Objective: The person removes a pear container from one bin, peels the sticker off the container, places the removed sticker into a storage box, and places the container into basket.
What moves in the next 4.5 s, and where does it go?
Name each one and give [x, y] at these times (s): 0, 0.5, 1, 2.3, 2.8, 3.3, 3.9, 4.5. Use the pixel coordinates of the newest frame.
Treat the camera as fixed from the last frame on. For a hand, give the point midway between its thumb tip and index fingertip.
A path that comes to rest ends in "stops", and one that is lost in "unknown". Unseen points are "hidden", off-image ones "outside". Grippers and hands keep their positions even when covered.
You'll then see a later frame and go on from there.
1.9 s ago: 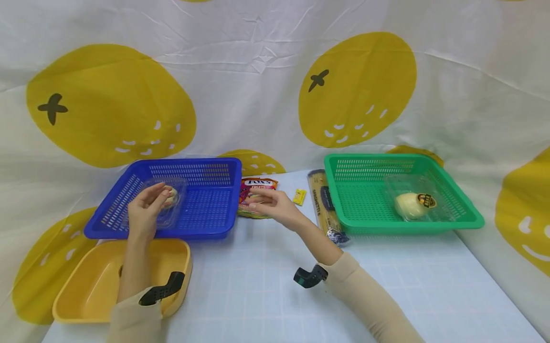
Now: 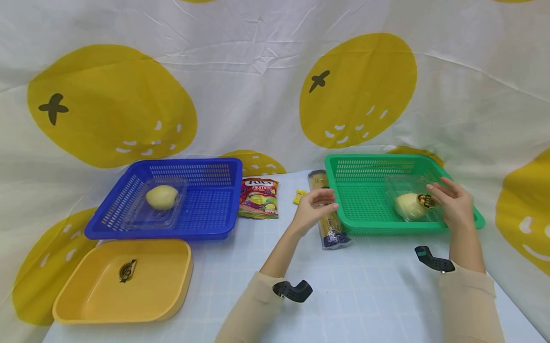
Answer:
clear plastic container with a pear: [413, 198] [413, 199] hidden [380, 196] [386, 190] [386, 188] [372, 195] [353, 205]
round black and gold sticker: [425, 201] [426, 201] hidden [389, 198] [396, 192] [393, 189] [377, 194] [355, 205]
left hand: [336, 200] [363, 200] [375, 199] [378, 195] [377, 193] [370, 191] [349, 196] [326, 209]

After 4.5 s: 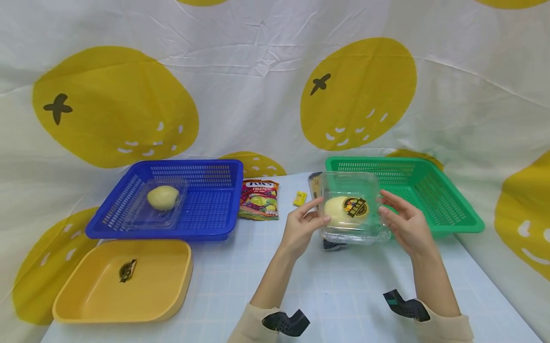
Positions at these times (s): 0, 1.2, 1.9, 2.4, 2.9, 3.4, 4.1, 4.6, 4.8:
clear plastic container with a pear: [352, 207] [312, 225] [294, 242] [285, 251] [281, 256] stops
round black and gold sticker: [355, 207] [315, 227] [296, 244] [287, 253] [284, 259] stops
left hand: [326, 210] [285, 230] [267, 248] [259, 257] [257, 262] [260, 256] [280, 248] [284, 251] [284, 252]
right hand: [382, 201] [340, 223] [319, 240] [310, 247] [305, 252] stops

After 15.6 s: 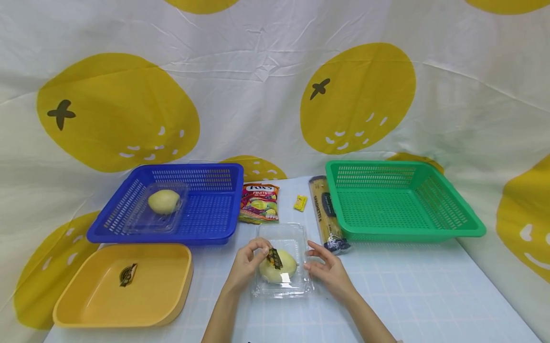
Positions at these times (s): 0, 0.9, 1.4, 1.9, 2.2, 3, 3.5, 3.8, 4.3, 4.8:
round black and gold sticker: [274, 258] [166, 263] [162, 280] [163, 274] stops
left hand: [267, 254] [153, 261] [152, 275] [152, 274] [152, 273] [162, 253] [229, 255] [251, 258] [260, 261] [254, 259]

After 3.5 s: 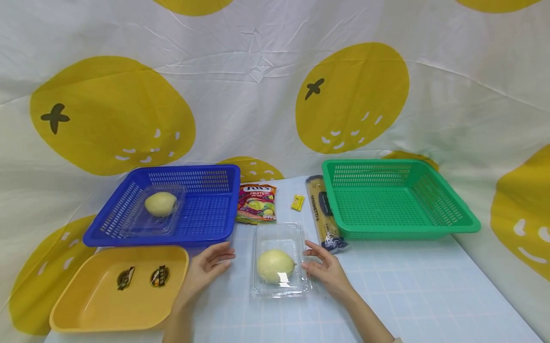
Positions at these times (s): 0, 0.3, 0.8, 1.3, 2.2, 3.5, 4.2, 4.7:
clear plastic container with a pear: [280, 260] [280, 260] [280, 260] [278, 255] [252, 218] [208, 195] [197, 196] [197, 196]
left hand: [227, 256] [249, 258] [258, 261] [252, 259] [218, 226] [173, 202] [164, 204] [166, 203]
right hand: [304, 256] [304, 256] [304, 256] [303, 252] [277, 212] [228, 189] [213, 198] [210, 197]

